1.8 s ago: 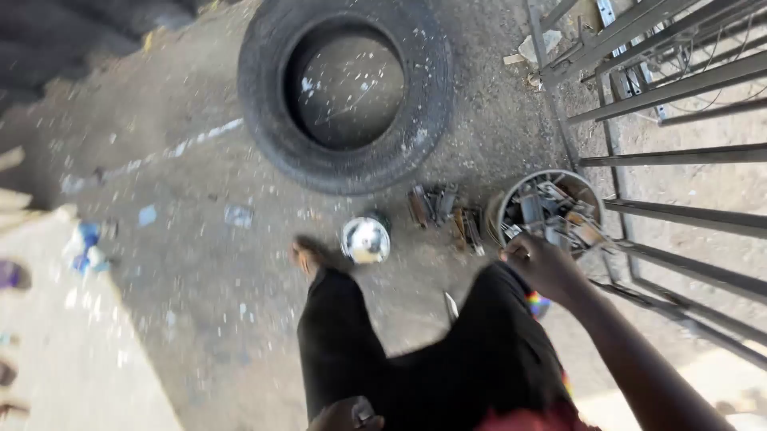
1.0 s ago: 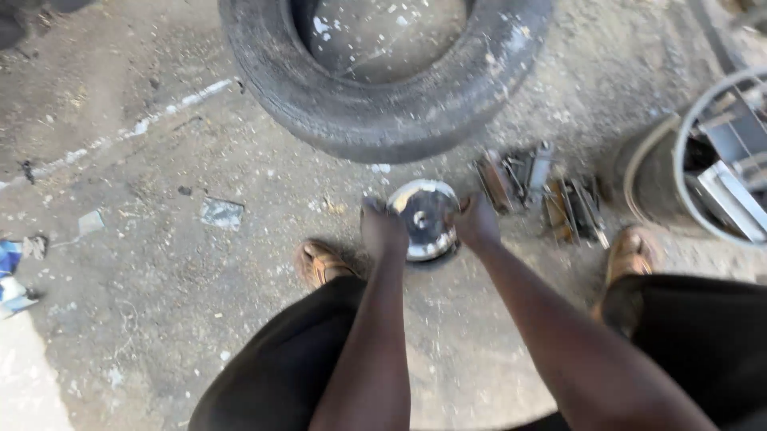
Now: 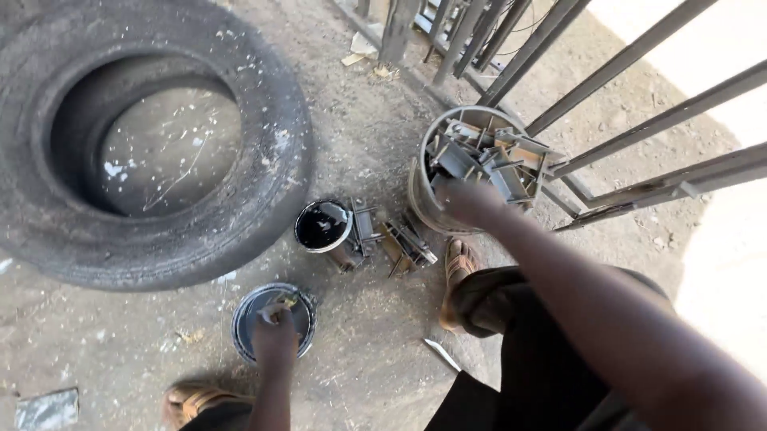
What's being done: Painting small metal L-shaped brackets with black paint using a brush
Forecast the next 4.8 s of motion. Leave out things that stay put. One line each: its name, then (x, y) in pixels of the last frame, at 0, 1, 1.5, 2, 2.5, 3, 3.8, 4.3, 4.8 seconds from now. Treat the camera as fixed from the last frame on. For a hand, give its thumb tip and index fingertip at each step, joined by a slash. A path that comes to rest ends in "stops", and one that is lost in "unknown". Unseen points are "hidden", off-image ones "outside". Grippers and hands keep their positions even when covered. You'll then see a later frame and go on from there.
metal L-shaped bracket: (459, 163) (486, 144) (206, 339) outside outside outside outside outside outside
square metal U-bolt: hidden (405, 205) (241, 306) (141, 375) (164, 314) (149, 292) (154, 267) (18, 301) (75, 319)
left hand: (281, 310)/(287, 308) (411, 169)/(433, 168) (172, 338)/(158, 341) outside outside outside outside outside outside
right hand: (451, 203)/(447, 209) (499, 174)/(480, 166) (191, 365)/(202, 337) outside outside outside outside outside outside

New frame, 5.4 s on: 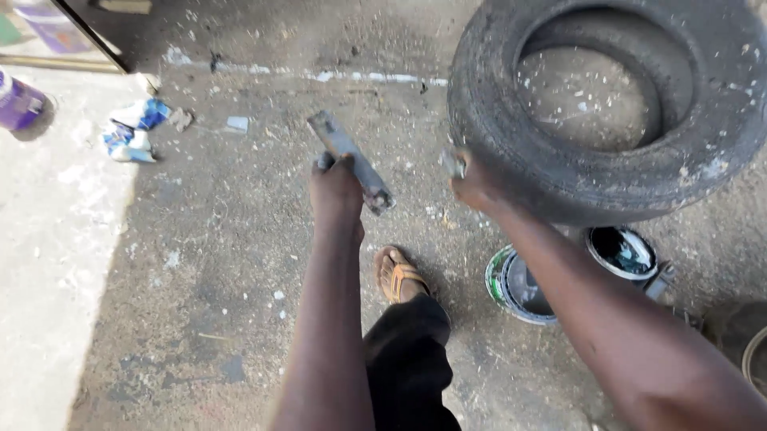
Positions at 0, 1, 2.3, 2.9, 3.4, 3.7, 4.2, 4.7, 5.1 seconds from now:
metal L-shaped bracket: (351, 162) (522, 159) (518, 141) (518, 138) (520, 134) (520, 145) (530, 166) (594, 207) (621, 226)
paintbrush with yellow and green handle: hidden (558, 270) (565, 304) (577, 307) (592, 308) (573, 306) (646, 285) outside outside
square metal U-bolt: (455, 164) (377, 142) stops
square metal U-bolt: (458, 174) hidden (447, 200) stops
left hand: (348, 155)/(332, 154) (525, 164)/(506, 156) (513, 148)/(513, 142) (512, 145)/(514, 138) (514, 145)/(517, 141) (520, 145)/(503, 140) (521, 156)/(520, 163) (585, 187)/(598, 189) (616, 201)/(628, 208)
right hand: (454, 183)/(459, 154) (553, 279)/(553, 276) (570, 310)/(569, 298) (582, 305)/(580, 310) (594, 314)/(591, 301) (577, 314)/(556, 305) (638, 294)/(630, 284) outside outside

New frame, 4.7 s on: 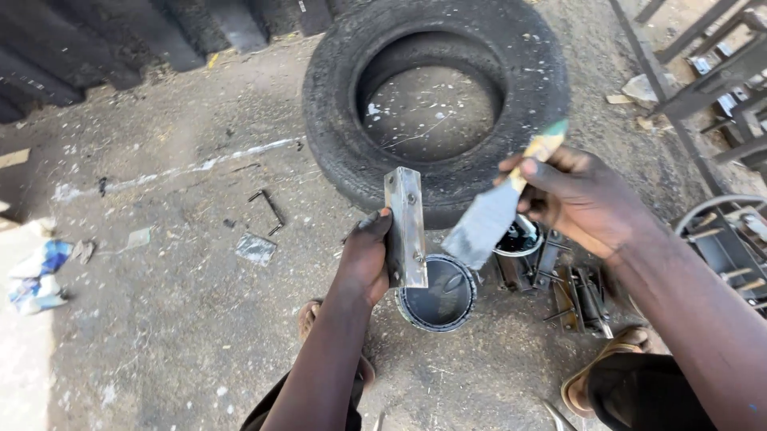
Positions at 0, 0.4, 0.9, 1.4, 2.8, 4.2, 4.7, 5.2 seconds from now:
metal L-shaped bracket: (406, 227) (431, 237) (420, 222) (425, 217) (414, 202) (432, 219) (411, 192) (416, 201)
paintbrush with yellow and green handle: (508, 192) (516, 131) (485, 195) (506, 167) (467, 235) (488, 202) (458, 249) (476, 208)
left hand: (387, 216)/(408, 209) (414, 219)/(436, 217) (400, 207)/(424, 200) (405, 200)/(419, 192) (396, 190)/(402, 191) (431, 224)/(434, 206) (370, 170)/(411, 180) (374, 177)/(408, 195)
right hand: (522, 172)/(509, 167) (516, 133)/(506, 128) (486, 193)/(476, 198) (488, 179)/(481, 161) (450, 246)/(444, 224) (476, 213)/(468, 197) (451, 271)/(438, 245) (465, 215)/(460, 215)

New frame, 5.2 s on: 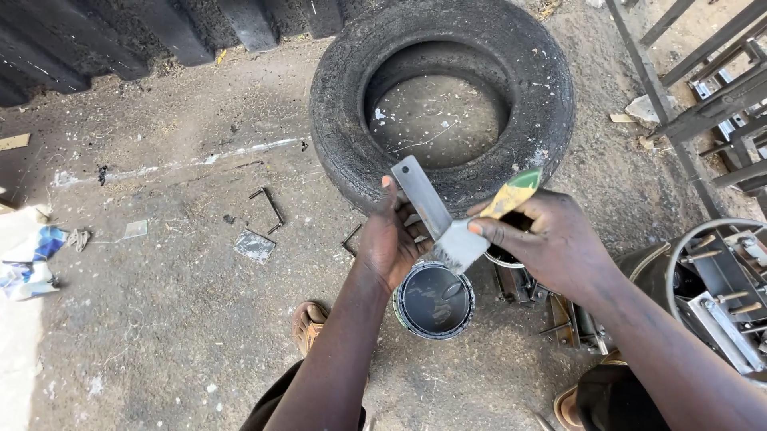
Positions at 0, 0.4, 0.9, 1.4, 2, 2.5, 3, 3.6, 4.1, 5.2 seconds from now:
metal L-shaped bracket: (427, 208) (452, 217) (461, 223) (443, 210) (422, 198) (426, 197) (444, 203) (459, 223) (448, 219) (451, 220)
paintbrush with yellow and green handle: (489, 218) (506, 187) (515, 164) (491, 238) (497, 222) (537, 187) (502, 209) (504, 219) (489, 238) (591, 132)
left hand: (386, 182)/(419, 201) (390, 180)/(444, 199) (397, 181)/(451, 203) (383, 172)/(437, 193) (394, 175)/(411, 180) (396, 173)/(415, 179) (380, 169)/(446, 183) (382, 179)/(462, 205) (378, 179)/(445, 201) (431, 199)/(438, 198)
right hand: (478, 224)/(472, 224) (495, 188)/(491, 185) (500, 172)/(497, 167) (477, 253)/(464, 227) (490, 231)/(481, 225) (524, 193)/(518, 185) (496, 207)/(486, 210) (490, 228)/(481, 223) (484, 256)/(469, 239) (577, 136)/(573, 118)

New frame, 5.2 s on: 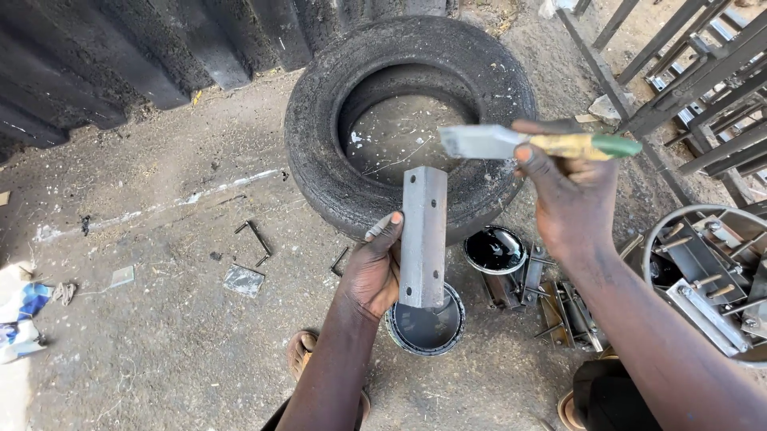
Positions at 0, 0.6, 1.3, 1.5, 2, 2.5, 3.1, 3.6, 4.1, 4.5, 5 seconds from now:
metal L-shaped bracket: (423, 237) (375, 215) (410, 239) (427, 248) (433, 250) (427, 267) (439, 269) (414, 246) (395, 244) (396, 233) (450, 266)
paintbrush with yellow and green handle: (535, 145) (469, 224) (484, 209) (511, 169) (512, 165) (502, 228) (488, 254) (472, 246) (458, 252) (511, 205) (511, 168)
left hand: (401, 219)/(408, 218) (352, 205)/(364, 198) (402, 221)/(409, 223) (421, 229)/(429, 232) (426, 237)/(433, 247) (421, 254)/(428, 257) (386, 229)/(367, 242) (386, 219)/(402, 253) (381, 226)/(390, 235) (373, 219)/(393, 207) (433, 259)/(452, 229)
right hand: (522, 150)/(517, 133) (471, 233)/(456, 221) (463, 224)/(451, 211) (500, 178)/(491, 168) (503, 175)/(499, 178) (483, 230)/(476, 228) (458, 254)/(469, 253) (446, 239)/(450, 253) (446, 254)/(439, 259) (506, 185)/(496, 215) (500, 177)/(488, 164)

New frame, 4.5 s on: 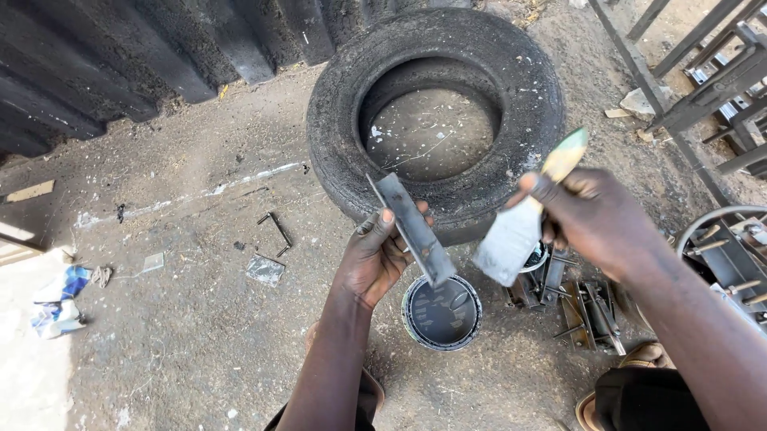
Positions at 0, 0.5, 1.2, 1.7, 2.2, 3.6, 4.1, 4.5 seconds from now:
metal L-shaped bracket: (413, 230) (467, 264) (449, 252) (454, 252) (450, 245) (404, 217) (402, 215) (431, 244)
paintbrush with yellow and green handle: (532, 204) (533, 166) (517, 175) (515, 176) (490, 192) (495, 231) (499, 236) (497, 194)
left hand: (390, 216)/(411, 203) (450, 257)/(471, 227) (438, 247)/(445, 218) (448, 242)/(451, 213) (432, 240)/(433, 213) (395, 206)/(391, 188) (382, 207)/(394, 184) (411, 232)/(422, 211)
right hand: (528, 183)/(516, 213) (522, 175)/(510, 161) (494, 182)/(488, 163) (505, 176)/(499, 167) (481, 196)/(475, 185) (498, 237)/(482, 231) (498, 240)/(483, 237) (490, 200)/(475, 188)

